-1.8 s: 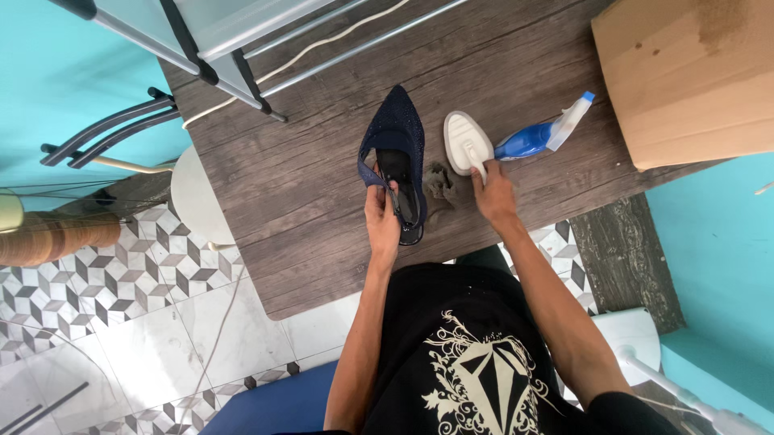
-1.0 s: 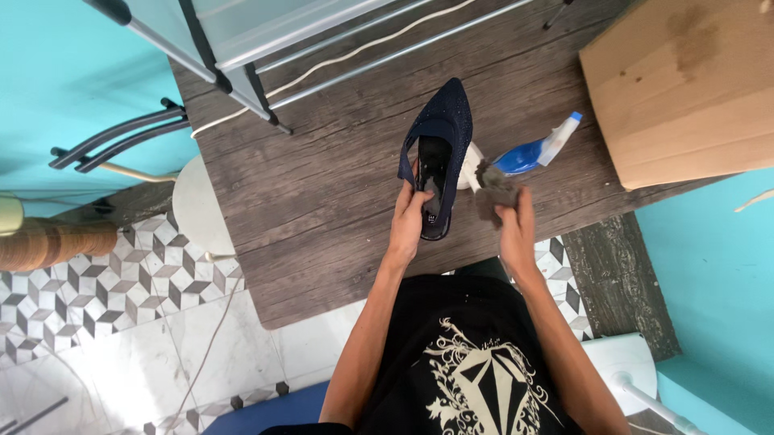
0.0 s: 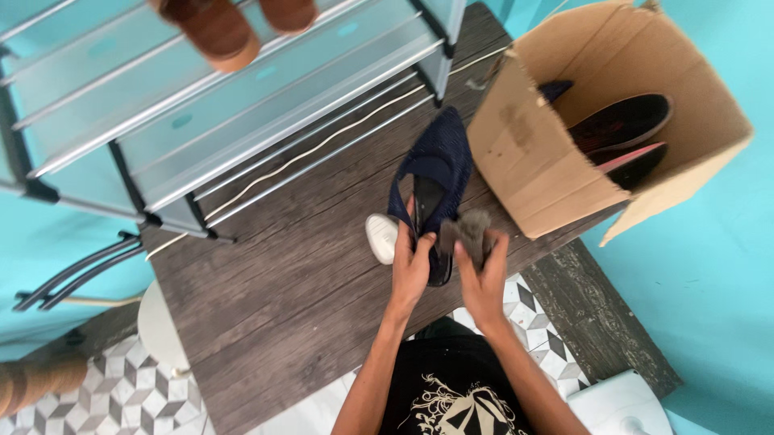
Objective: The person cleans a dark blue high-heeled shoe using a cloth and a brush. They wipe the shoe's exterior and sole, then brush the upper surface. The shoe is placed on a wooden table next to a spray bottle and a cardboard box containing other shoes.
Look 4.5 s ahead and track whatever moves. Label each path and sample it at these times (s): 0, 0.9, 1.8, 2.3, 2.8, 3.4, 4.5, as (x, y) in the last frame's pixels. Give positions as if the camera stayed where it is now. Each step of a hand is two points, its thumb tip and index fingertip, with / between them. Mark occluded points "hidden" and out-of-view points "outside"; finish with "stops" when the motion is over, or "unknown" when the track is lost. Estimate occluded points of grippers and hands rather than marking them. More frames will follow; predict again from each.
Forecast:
dark blue high-heeled shoe: (433, 184) (484, 163) (463, 153) (467, 164) (461, 171) (434, 171) (340, 199)
grey cloth: (468, 233) (554, 85) (502, 151) (528, 105) (514, 88) (480, 118) (358, 191)
left hand: (430, 236)/(415, 198) (472, 211)/(462, 167) (456, 201)/(444, 159) (461, 212)/(447, 169) (454, 221)/(439, 178) (431, 220)/(416, 178) (356, 247)/(328, 215)
right hand: (460, 245)/(477, 232) (538, 104)/(557, 104) (487, 172)/(504, 161) (511, 124)/(531, 123) (502, 105)/(521, 107) (473, 135)/(490, 125) (364, 203)/(378, 184)

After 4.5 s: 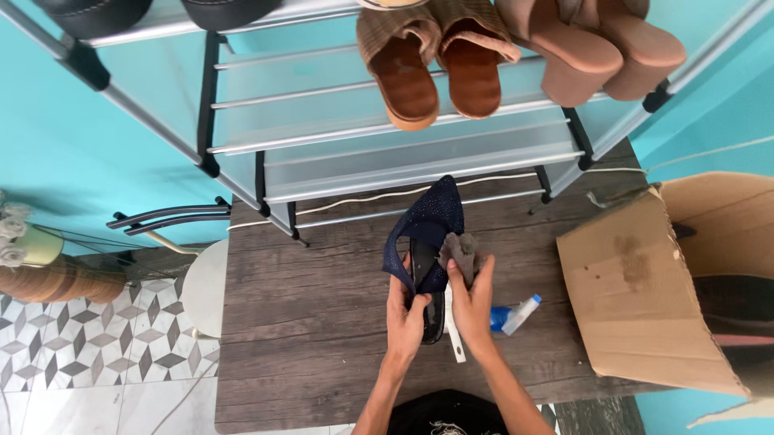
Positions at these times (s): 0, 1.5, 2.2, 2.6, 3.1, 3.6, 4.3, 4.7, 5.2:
dark blue high-heeled shoe: (427, 245) (376, 268) (403, 272) (415, 246) (434, 246) (478, 243) (562, 244) (572, 214) (616, 203)
grey cloth: (461, 253) (413, 200) (451, 197) (439, 281) (480, 236) (542, 213) (629, 234) (578, 300) (623, 293)
left hand: (423, 296)/(409, 255) (369, 322)/(357, 273) (392, 324)/(379, 274) (414, 296)/(402, 256) (432, 288)/(419, 252) (467, 287)/(458, 246) (548, 285)/(539, 248) (558, 259)/(549, 223) (601, 244)/(585, 215)
right hand: (453, 261)/(468, 248) (403, 210)/(424, 198) (440, 209)/(458, 194) (431, 292)/(454, 267) (471, 247)/(500, 233) (532, 224)/(541, 205) (626, 237)/(629, 226) (573, 306)/(579, 288) (615, 307)/(622, 290)

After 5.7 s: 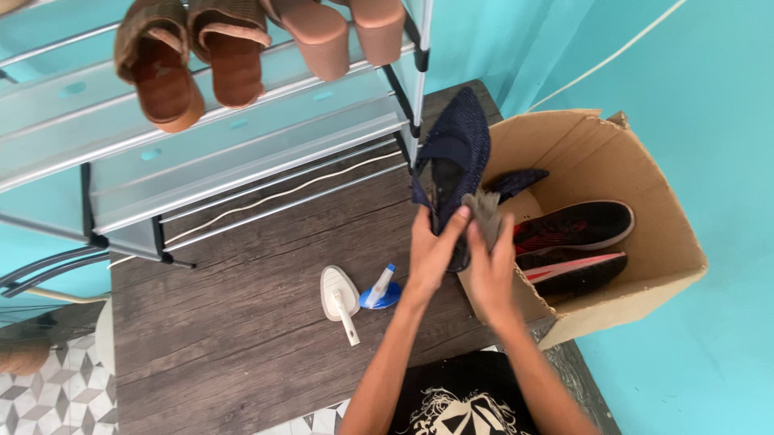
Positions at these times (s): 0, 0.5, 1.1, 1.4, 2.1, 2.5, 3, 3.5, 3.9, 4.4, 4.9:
dark blue high-heeled shoe: (453, 163) (451, 161) (436, 146) (452, 161) (463, 176) (453, 193) (416, 213) (383, 219) (352, 222) (335, 250) (313, 284)
grey cloth: (484, 213) (480, 203) (476, 232) (490, 192) (471, 229) (451, 239) (395, 267) (339, 283) (339, 271) (320, 302) (309, 248)
left hand: (468, 212)/(456, 196) (454, 203)/(448, 187) (445, 188)/(446, 181) (453, 202)/(454, 190) (449, 230)/(438, 211) (439, 255)/(423, 224) (367, 269)/(371, 244) (304, 270)/(329, 265) (300, 283)/(334, 272) (298, 288)/(328, 282) (295, 304)/(325, 306)
right hand: (474, 228)/(481, 221) (472, 207)/(476, 204) (467, 233)/(477, 236) (479, 203)/(490, 200) (466, 241)/(472, 232) (448, 253)/(452, 243) (406, 274)/(400, 268) (337, 292)/(341, 283) (336, 281)/(342, 263) (333, 316)/(309, 293) (319, 263)/(312, 241)

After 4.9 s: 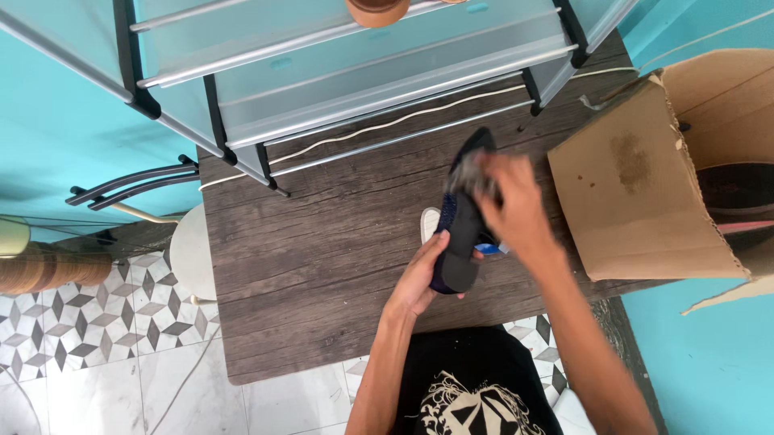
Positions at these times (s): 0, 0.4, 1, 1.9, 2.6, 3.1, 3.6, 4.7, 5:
dark blue high-heeled shoe: (461, 215) (460, 214) (443, 214) (447, 211) (441, 200) (458, 206) (477, 188) (467, 157) (447, 151)
grey cloth: (473, 175) (476, 163) (444, 178) (464, 153) (480, 186) (514, 156) (518, 189) (503, 182) (488, 223)
left hand: (443, 233)/(468, 239) (443, 238)/(465, 243) (430, 235)/(451, 237) (432, 242)/(450, 242) (424, 222)/(452, 230) (441, 227)/(462, 243) (456, 211)/(462, 230) (449, 185)/(457, 204) (433, 181)/(445, 194)
right hand: (479, 193)/(483, 168) (479, 180)/(482, 161) (457, 197)/(457, 176) (463, 171)/(474, 154) (470, 196)/(482, 185) (502, 167)/(513, 159) (502, 191)/(520, 186) (499, 189)/(493, 175) (481, 227)/(473, 215)

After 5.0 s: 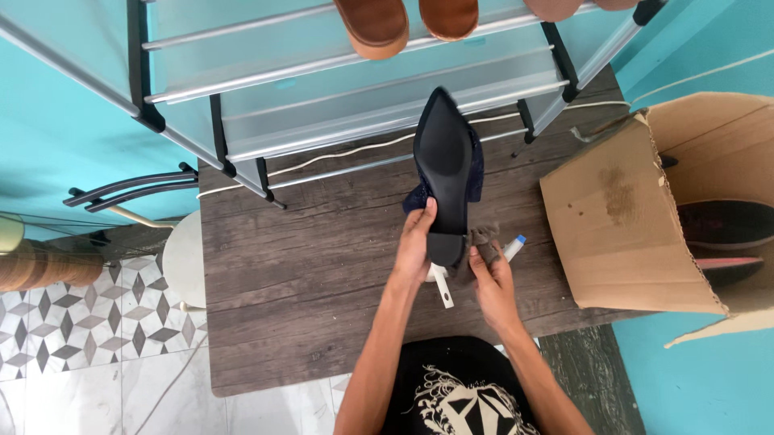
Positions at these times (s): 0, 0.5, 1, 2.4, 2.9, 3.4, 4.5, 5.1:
dark blue high-heeled shoe: (445, 173) (425, 171) (420, 177) (457, 188) (485, 190) (522, 174) (534, 158) (586, 158)
grey cloth: (481, 245) (474, 252) (469, 247) (530, 214) (579, 222) (587, 239) (576, 234) (571, 265)
left hand: (429, 201)/(441, 215) (415, 193)/(447, 183) (412, 197)/(442, 191) (481, 205)/(474, 204) (521, 212)/(514, 203) (543, 206)/(539, 216) (546, 188)/(541, 198) (580, 191)/(566, 176)
right hand: (474, 249)/(467, 237) (461, 257)/(474, 245) (473, 261)/(475, 240) (536, 216)/(540, 208) (571, 229)/(589, 218) (577, 244)/(592, 233) (562, 241)/(578, 233) (557, 263)/(571, 252)

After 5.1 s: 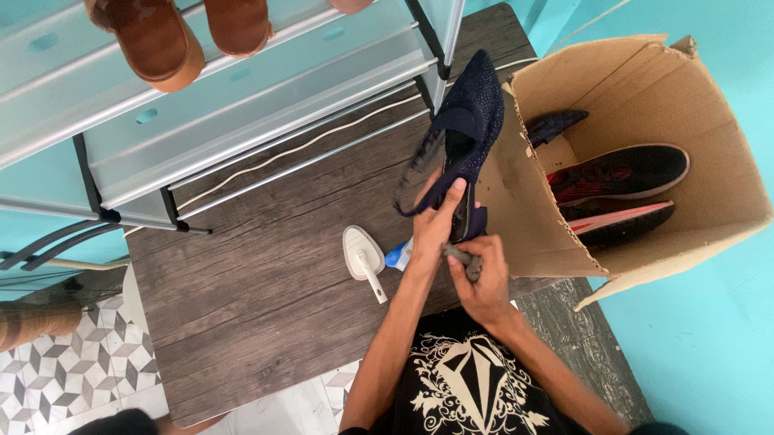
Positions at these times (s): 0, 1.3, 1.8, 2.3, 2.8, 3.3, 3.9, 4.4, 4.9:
dark blue high-heeled shoe: (464, 143) (436, 194) (402, 239) (347, 253) (285, 262) (279, 253) (297, 253) (335, 262) (379, 258)
grey cloth: (463, 259) (444, 280) (389, 299) (317, 313) (283, 342) (278, 342) (291, 355) (321, 306) (387, 297)
left hand: (460, 180)/(454, 163) (417, 234)/(436, 231) (379, 283)/(399, 276) (323, 309)/(341, 273) (261, 309)/(288, 267) (255, 295)/(286, 263) (270, 290)/(299, 261) (338, 319)/(321, 267) (376, 309)/(368, 266)
right hand: (450, 259)/(463, 245) (432, 284)/(442, 270) (381, 298)/(391, 288) (313, 317)/(315, 302) (276, 345)/(283, 327) (271, 343)/(277, 325) (284, 350)/(290, 334) (312, 309)/(323, 294) (380, 300)/(387, 288)

